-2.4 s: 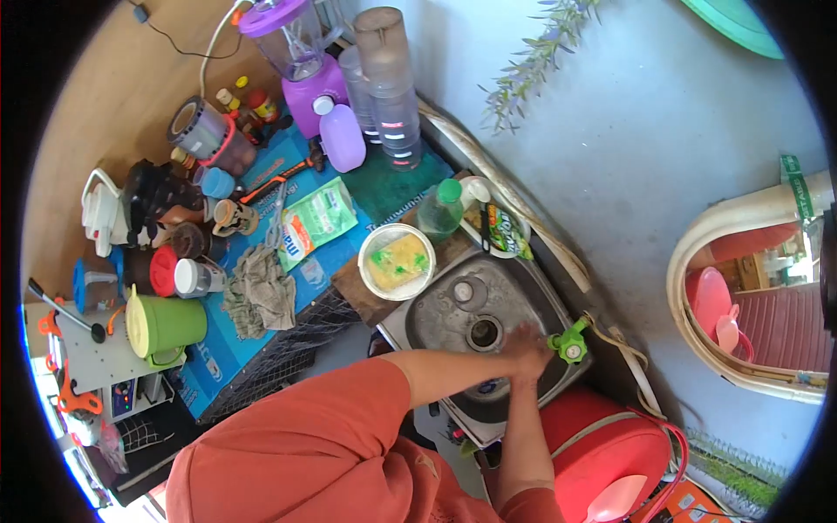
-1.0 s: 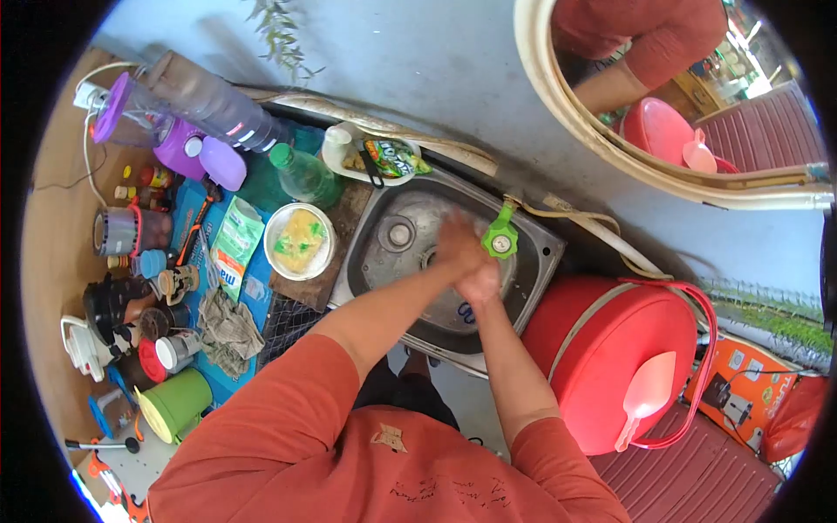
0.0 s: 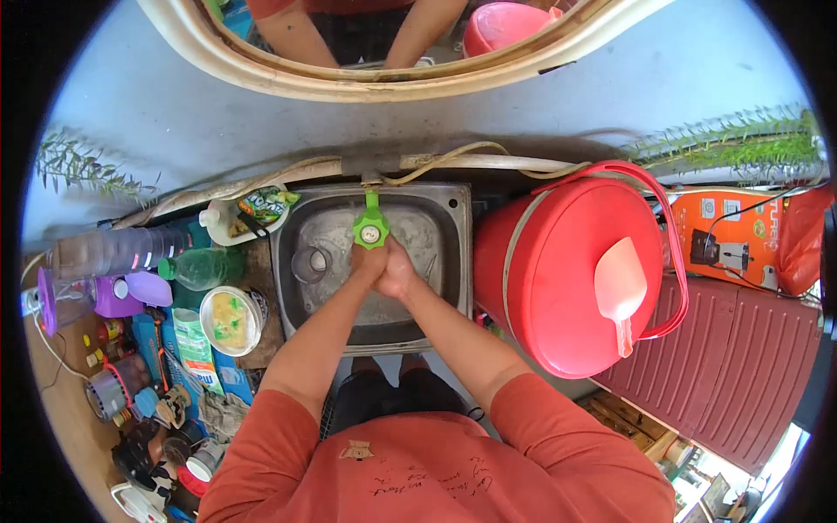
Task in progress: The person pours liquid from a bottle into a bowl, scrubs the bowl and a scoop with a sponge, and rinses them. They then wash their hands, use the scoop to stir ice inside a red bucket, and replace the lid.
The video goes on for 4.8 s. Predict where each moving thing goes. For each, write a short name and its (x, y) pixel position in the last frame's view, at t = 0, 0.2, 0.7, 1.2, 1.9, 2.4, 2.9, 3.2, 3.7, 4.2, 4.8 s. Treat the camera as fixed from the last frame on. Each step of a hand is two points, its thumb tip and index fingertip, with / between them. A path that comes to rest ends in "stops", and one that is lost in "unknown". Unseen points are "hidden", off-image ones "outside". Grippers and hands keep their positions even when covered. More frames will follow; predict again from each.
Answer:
left hand: (396, 234)/(379, 237) (401, 239)/(388, 230) (408, 242)/(392, 236) (400, 263)/(371, 238) (377, 257)/(354, 244) (385, 230)/(394, 231) (399, 231)/(398, 234) (393, 229)/(397, 227) (385, 229)/(389, 226) (305, 292)/(302, 287) (238, 333)/(223, 314)
right hand: (388, 228)/(361, 228) (393, 228)/(369, 227) (395, 226)/(367, 229) (389, 219)/(376, 218) (352, 227)/(345, 226) (380, 233)/(376, 229) (369, 229)/(382, 226) (393, 243)/(402, 238) (372, 264)/(358, 223) (645, 307)/(655, 286) (620, 322)/(636, 310)

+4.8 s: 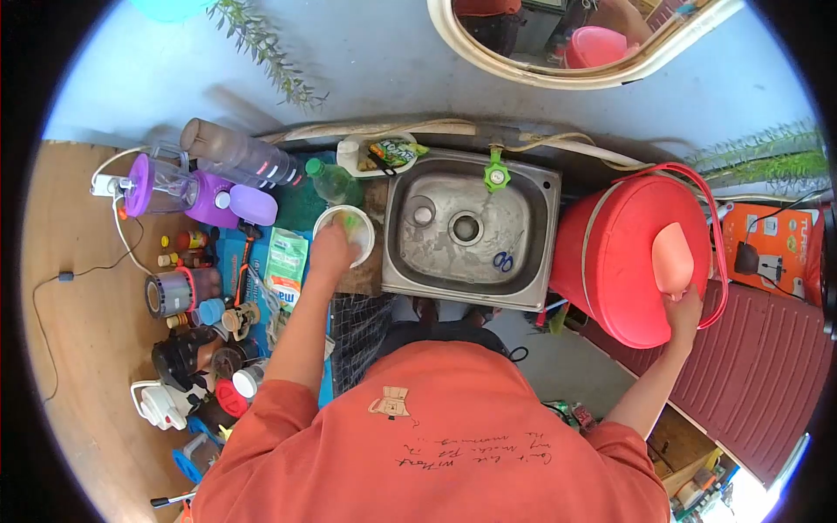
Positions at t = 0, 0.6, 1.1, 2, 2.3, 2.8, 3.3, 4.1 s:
peach plastic scoop: (672, 263) (691, 251) (586, 226) (514, 239) (508, 239) (497, 243) (496, 247) (488, 249)
yellow sponge: (348, 230) (349, 232) (348, 235) (336, 226) (326, 219) (329, 219) (353, 231) (334, 224)
left hand: (353, 244)/(342, 227) (337, 230)/(346, 218) (341, 241)/(345, 234) (331, 232)/(331, 215) (336, 216)/(334, 218) (345, 211)/(343, 219) (346, 240)/(349, 220) (340, 234)/(334, 226)
right hand: (670, 296)/(684, 289) (684, 293)/(696, 291) (593, 267)/(600, 263) (527, 269)/(534, 266) (522, 269)/(530, 264) (514, 272)/(522, 266) (506, 271)/(513, 271) (498, 273)/(508, 270)

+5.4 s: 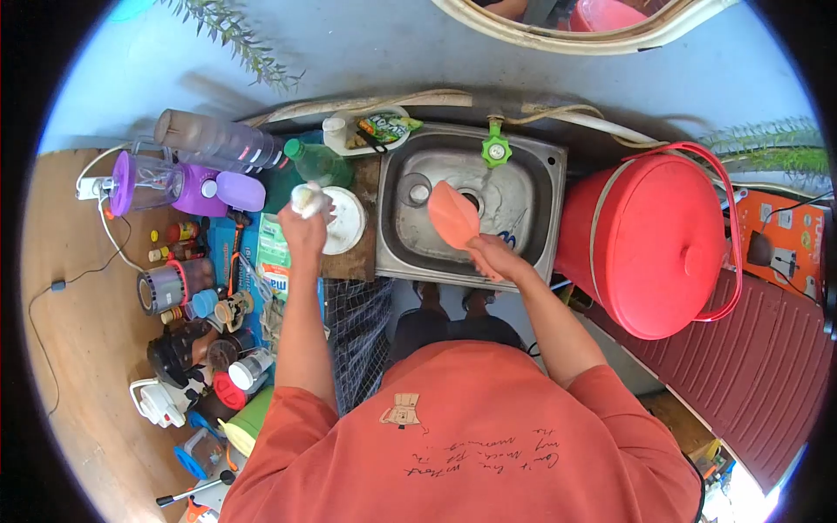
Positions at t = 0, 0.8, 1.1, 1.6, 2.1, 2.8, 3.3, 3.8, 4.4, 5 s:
peach plastic scoop: (456, 221) (441, 181) (439, 178) (441, 175) (466, 227) (486, 194) (471, 173) (492, 184) (505, 188) (462, 198)
yellow sponge: (309, 200) (465, 232) (460, 228) (449, 213) (474, 198) (475, 228) (327, 220) stops
left hand: (324, 197)/(326, 193) (463, 234)/(460, 208) (453, 235)/(443, 204) (452, 212)/(436, 187) (460, 191)/(456, 183) (466, 244)/(460, 218) (332, 225)/(312, 206) (491, 203)/(486, 176) (496, 169)/(491, 164) (452, 221)/(455, 214)
right hand: (468, 244)/(470, 253) (467, 188)/(444, 208) (452, 191)/(431, 200) (446, 199)/(427, 205) (458, 219)/(459, 231) (483, 205)/(466, 208) (472, 193)/(472, 189) (488, 188)/(486, 178) (503, 191)/(494, 193) (480, 172)/(477, 175)

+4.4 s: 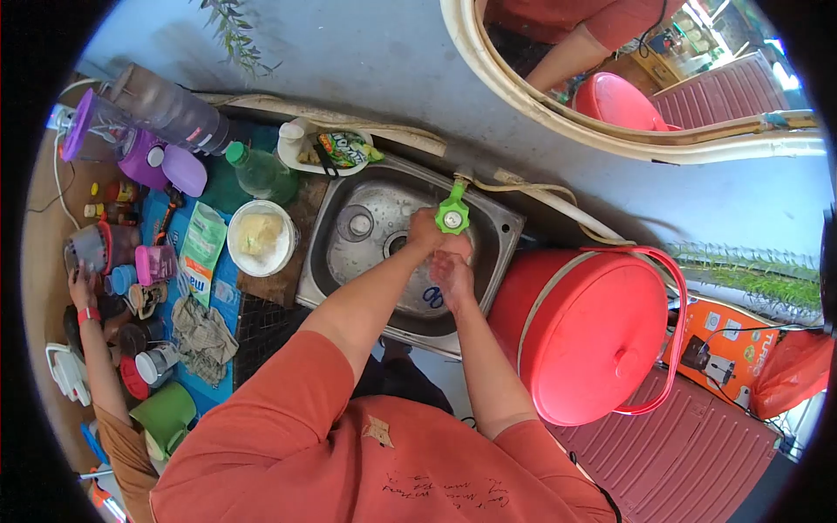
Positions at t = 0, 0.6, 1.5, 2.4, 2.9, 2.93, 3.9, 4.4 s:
peach plastic scoop: (451, 247) (403, 245) (408, 240) (433, 274) (416, 263) (415, 263) (415, 283) (413, 272)
left hand: (447, 224)/(444, 217) (386, 268)/(391, 261) (411, 240)/(414, 232) (448, 209)/(459, 214) (425, 220)/(438, 223) (422, 223)/(434, 227) (440, 216)/(441, 215) (447, 203)/(457, 206)
right hand: (447, 250)/(438, 249) (429, 221)/(426, 222) (418, 241)/(424, 219) (441, 256)/(443, 256) (426, 229)/(425, 226) (423, 226)/(422, 223) (452, 225)/(438, 216) (425, 234)/(429, 226)

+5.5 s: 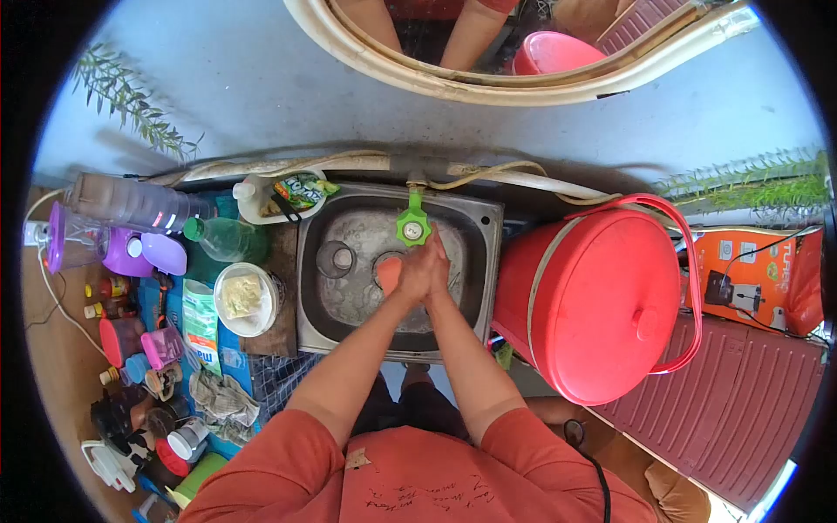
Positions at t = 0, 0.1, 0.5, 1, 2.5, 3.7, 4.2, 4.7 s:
peach plastic scoop: (390, 273) (389, 275) (410, 297) (390, 263) (418, 263) (445, 270) (478, 268) (478, 270)
left hand: (433, 243)/(426, 230) (436, 242)/(429, 227) (423, 216)/(430, 219) (378, 267)/(380, 263) (403, 232)/(393, 227) (423, 237)/(431, 240) (435, 232)/(411, 222) (432, 253)/(431, 238)
right hand: (430, 241)/(420, 233) (434, 241)/(422, 234) (445, 249)/(430, 252) (396, 246)/(398, 232) (471, 285)/(458, 284) (469, 265)/(485, 264) (503, 259)/(515, 258) (515, 261)/(532, 270)

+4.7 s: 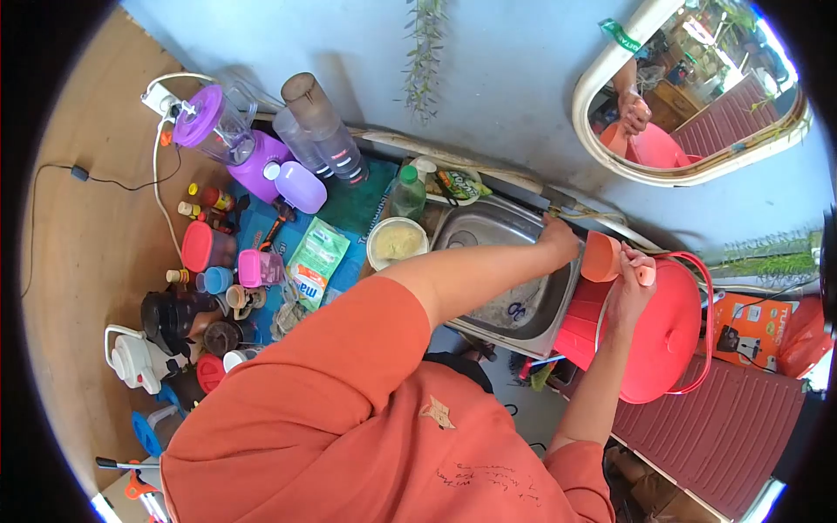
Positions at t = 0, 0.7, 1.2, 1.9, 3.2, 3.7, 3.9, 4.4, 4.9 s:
peach plastic scoop: (605, 259) (625, 282) (631, 304) (640, 325) (676, 307) (706, 356) (714, 386) (665, 454) (647, 453)
green tap knob: (558, 233) (555, 234) (555, 234) (555, 234) (580, 243) (605, 279) (616, 295) (616, 295) hidden
left hand: (559, 254)/(558, 245) (523, 235)/(523, 240) (527, 238)/(533, 243) (571, 206)/(566, 209) (563, 248)/(566, 241) (584, 250)/(592, 237) (622, 238)/(614, 233) (673, 362)/(691, 341) (690, 344)/(703, 327)
right hand: (624, 258)/(633, 263) (645, 290)/(654, 296) (656, 312)/(664, 317) (661, 322)/(668, 326) (654, 314)/(661, 318) (685, 365)/(690, 375) (713, 385)/(718, 392) (685, 440)/(685, 438) (680, 449)/(673, 445)

